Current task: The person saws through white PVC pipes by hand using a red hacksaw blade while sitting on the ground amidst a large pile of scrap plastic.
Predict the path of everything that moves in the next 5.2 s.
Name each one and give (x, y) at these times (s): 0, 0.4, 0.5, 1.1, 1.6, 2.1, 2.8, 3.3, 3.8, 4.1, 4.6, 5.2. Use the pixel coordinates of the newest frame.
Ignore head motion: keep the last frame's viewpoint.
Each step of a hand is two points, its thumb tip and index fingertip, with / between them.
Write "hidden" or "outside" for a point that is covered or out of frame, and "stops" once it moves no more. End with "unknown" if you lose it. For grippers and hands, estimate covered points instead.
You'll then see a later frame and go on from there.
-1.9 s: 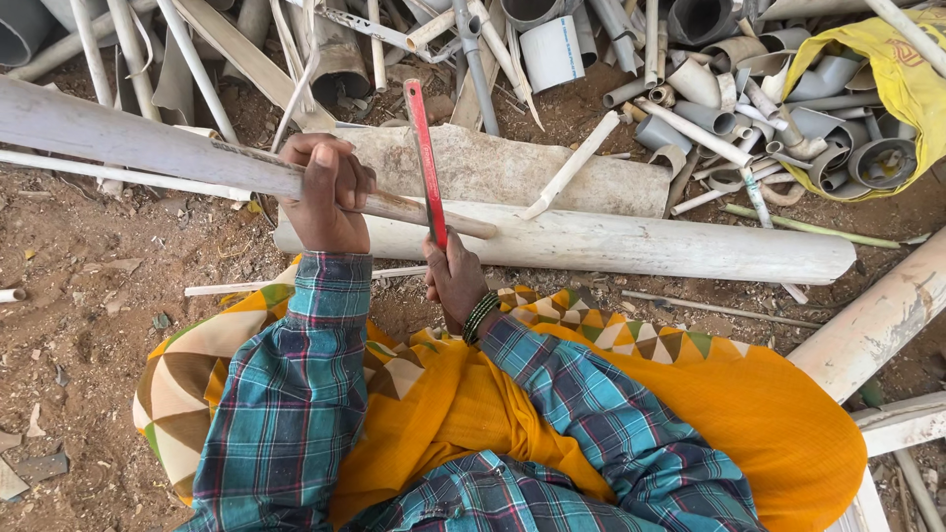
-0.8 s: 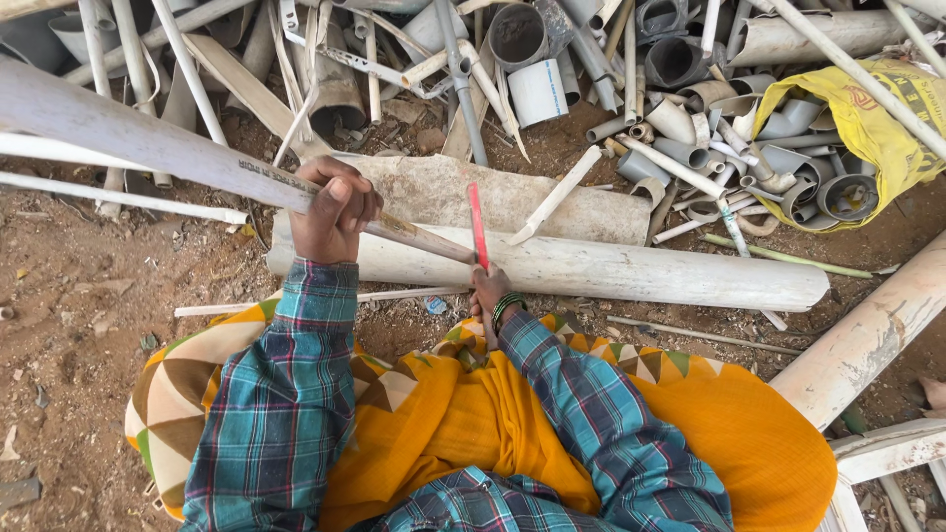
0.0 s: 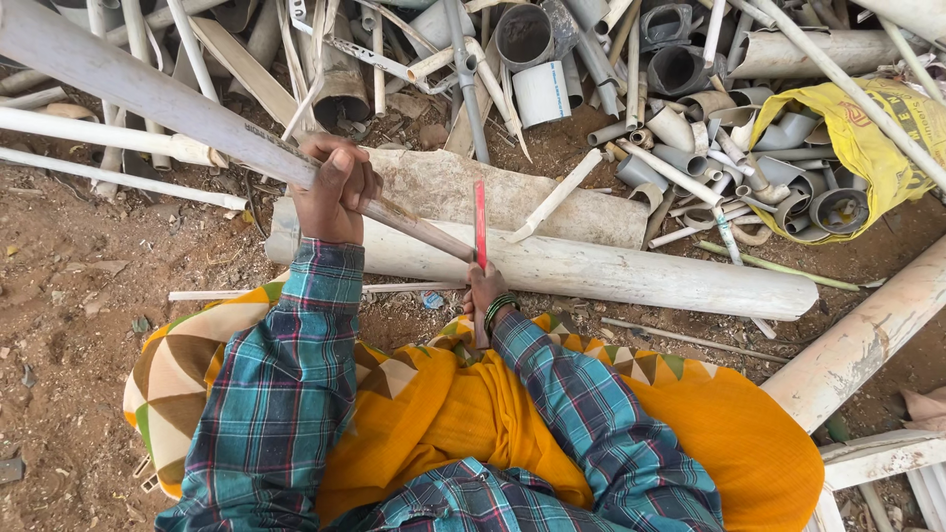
long pale grey PVC pipe: (251, 148) (236, 162) (240, 162) (238, 174) (236, 157) (233, 163) (244, 132) (271, 116) (262, 111) (266, 101) (279, 128) (276, 136)
red hacksaw blade: (480, 239) (480, 244) (473, 242) (412, 221) (455, 233) (478, 242) (408, 219) (438, 227) (465, 269) (427, 241) (444, 253) (491, 278)
left hand: (346, 158)/(355, 165) (303, 140)/(313, 151) (311, 142)/(320, 152) (280, 142)/(284, 145) (286, 151)/(268, 138) (295, 143)/(284, 144) (333, 134)/(327, 130) (371, 139)/(376, 137) (363, 136)/(368, 136) (361, 132)/(367, 132) (372, 147)/(379, 146) (349, 143)/(350, 141)
right hand: (465, 261)/(461, 268) (466, 270)/(464, 272) (461, 269)/(458, 271) (430, 271)/(432, 266) (446, 273)/(447, 270) (465, 273)/(469, 268) (421, 279)/(427, 277) (440, 282)/(445, 285) (459, 303)/(462, 309) (442, 304)/(445, 304) (453, 305)/(456, 302) (475, 307)/(481, 309)

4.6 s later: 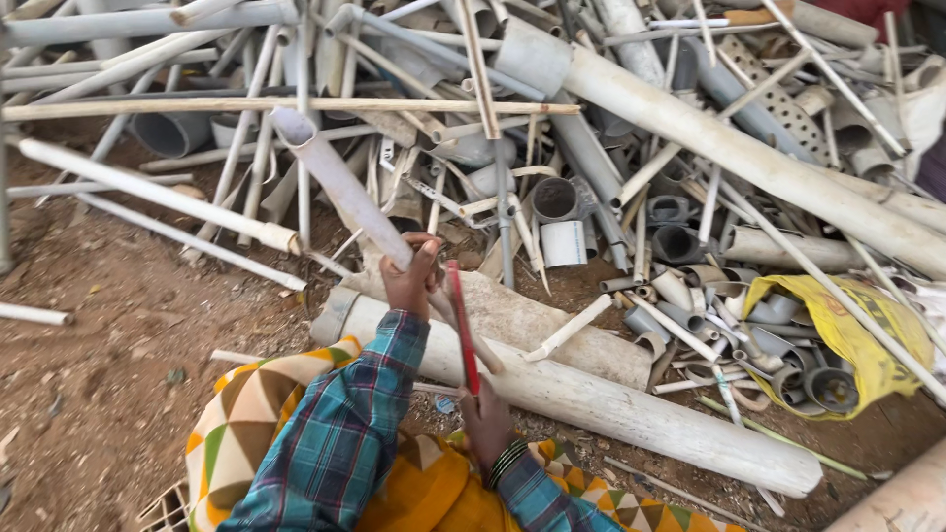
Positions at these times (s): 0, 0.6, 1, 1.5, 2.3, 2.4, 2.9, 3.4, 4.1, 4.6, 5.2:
long pale grey PVC pipe: (367, 219) (360, 224) (397, 215) (418, 220) (394, 245) (378, 245) (350, 255) (354, 261) (347, 258) (364, 256) (363, 253)
red hacksaw blade: (466, 340) (502, 372) (499, 355) (515, 371) (487, 329) (492, 343) (486, 323) (457, 318) (503, 340) (497, 327) (451, 316)
left hand: (432, 242)/(436, 243) (414, 237)/(414, 236) (440, 229)/(435, 227) (469, 247)/(462, 231) (455, 248)/(449, 240) (444, 247)/(439, 239) (418, 251)/(416, 253) (420, 253)/(417, 253) (409, 249)/(407, 248) (427, 255)/(424, 254) (428, 254)/(424, 251)
right hand: (467, 389)/(469, 388) (484, 397)/(488, 402) (484, 384)/(485, 388) (496, 390)/(503, 386) (478, 372)/(482, 364) (481, 367)/(484, 362) (474, 363)/(473, 365) (461, 368)/(464, 364) (486, 364)/(492, 364) (486, 361)/(487, 362) (459, 367)/(461, 363)

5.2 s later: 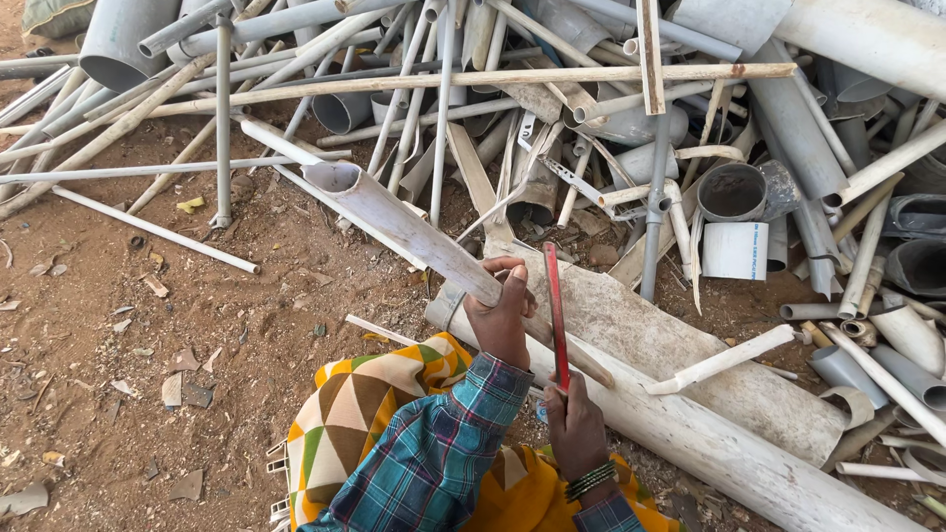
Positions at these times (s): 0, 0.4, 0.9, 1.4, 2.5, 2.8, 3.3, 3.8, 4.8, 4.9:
long pale grey PVC pipe: (452, 265) (458, 253) (416, 254) (425, 259) (435, 262) (428, 253) (454, 267) (456, 263) (470, 282) (464, 284)
red hacksaw blade: (557, 328) (568, 321) (546, 326) (600, 340) (557, 317) (600, 360) (583, 345) (559, 330) (561, 336) (582, 383)
left hand: (521, 270)/(518, 265) (527, 263)/(522, 258) (491, 253)/(488, 251) (492, 253)/(487, 250) (529, 280)/(528, 275) (522, 278)/(522, 278) (530, 287)/(529, 286) (532, 292)/(532, 290) (535, 289)/(533, 285) (528, 288)/(526, 284)
right hand: (559, 387)/(563, 381) (561, 386)/(566, 379) (554, 379)/(561, 374) (579, 375)/(584, 376) (552, 387)/(560, 381) (566, 382)/(564, 386) (556, 387)/(563, 381) (539, 389)/(542, 380) (544, 388)/(547, 387) (551, 398)/(553, 403)

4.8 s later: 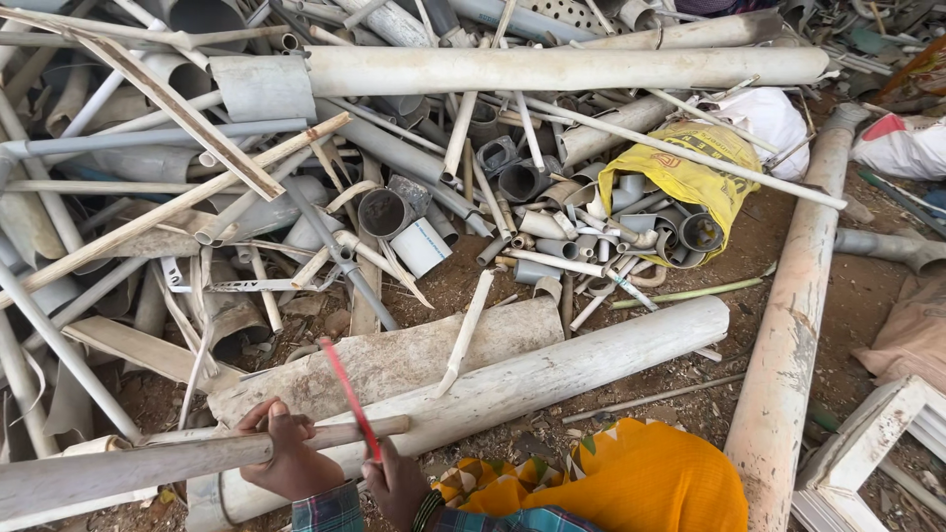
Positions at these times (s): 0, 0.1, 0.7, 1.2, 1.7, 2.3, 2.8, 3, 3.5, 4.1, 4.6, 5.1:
long pale grey PVC pipe: (200, 458) (195, 465) (199, 464) (180, 466) (178, 453) (199, 431) (221, 429) (195, 437) (208, 429) (215, 443) (202, 443) (162, 448)
red hacksaw blade: (355, 406) (405, 422) (346, 409) (326, 426) (378, 406) (411, 397) (387, 392) (389, 398) (414, 416) (373, 404) (349, 414) (360, 407)
left hand: (276, 406)/(273, 403) (270, 410)/(266, 407) (275, 414)/(273, 413) (273, 412)/(271, 410) (280, 409)/(279, 407) (300, 397)/(297, 395) (308, 396)/(306, 392) (291, 399)/(288, 395) (300, 394)/(301, 392) (305, 404)/(302, 401) (293, 402)/(291, 400) (267, 403)/(264, 401)
right hand: (373, 461)/(376, 457) (390, 459)/(397, 460) (360, 476)/(361, 463) (364, 479)/(362, 469) (393, 462)/(395, 449) (401, 445)/(408, 428) (391, 452)/(394, 435) (401, 451)/(405, 435) (400, 448)/(406, 437) (387, 467)/(388, 449) (370, 471)/(372, 454) (376, 461)/(378, 447)

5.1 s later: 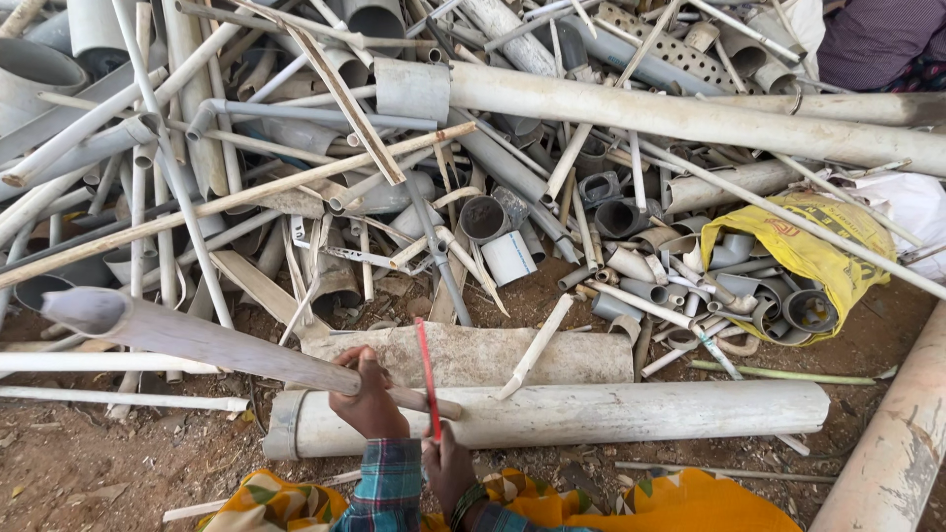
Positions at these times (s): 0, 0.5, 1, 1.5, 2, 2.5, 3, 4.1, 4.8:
long pale grey PVC pipe: (281, 365) (269, 365) (290, 366) (319, 367) (314, 367) (309, 362) (270, 363) (318, 360) (266, 364)
red hacksaw blade: (429, 387) (456, 404) (457, 393) (450, 379) (428, 379) (421, 390) (445, 384) (441, 377) (460, 399)
left hand: (367, 354)/(364, 351) (360, 350)/(357, 347) (378, 356)/(374, 354) (390, 358)/(389, 356) (391, 359)/(389, 356) (385, 355)/(383, 353) (358, 349)/(356, 348) (396, 351)/(392, 348) (354, 345)/(352, 344)

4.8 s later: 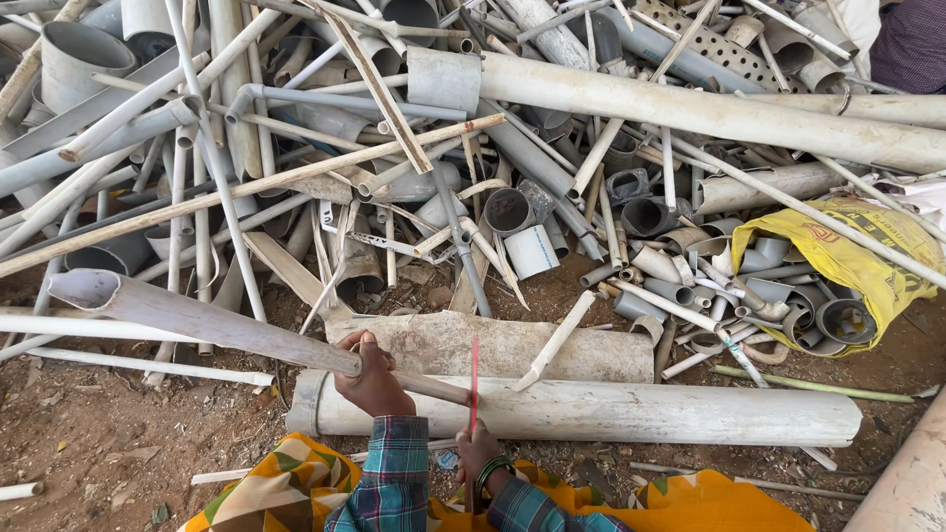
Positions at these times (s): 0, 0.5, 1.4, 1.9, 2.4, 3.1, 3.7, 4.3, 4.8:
long pale grey PVC pipe: (288, 347) (306, 338) (299, 335) (307, 336) (285, 322) (308, 312) (308, 327) (314, 323) (284, 324)
red hacksaw blade: (475, 393) (478, 396) (477, 399) (459, 380) (408, 366) (429, 346) (465, 366) (429, 339) (428, 346)
left hand: (374, 333)/(372, 333) (391, 332)/(388, 330) (385, 329)/(383, 329) (385, 324)/(383, 325) (371, 316)/(368, 315) (395, 311)/(396, 304) (422, 323)/(424, 315) (409, 322)/(411, 303) (381, 318)/(388, 306)
right hand: (454, 430)/(456, 431) (452, 427)/(456, 433) (447, 427)/(452, 429) (433, 428)/(439, 418) (420, 434)/(427, 421) (439, 404)/(444, 399) (454, 398)/(457, 403) (441, 400)/(441, 395) (441, 397)/(445, 392)

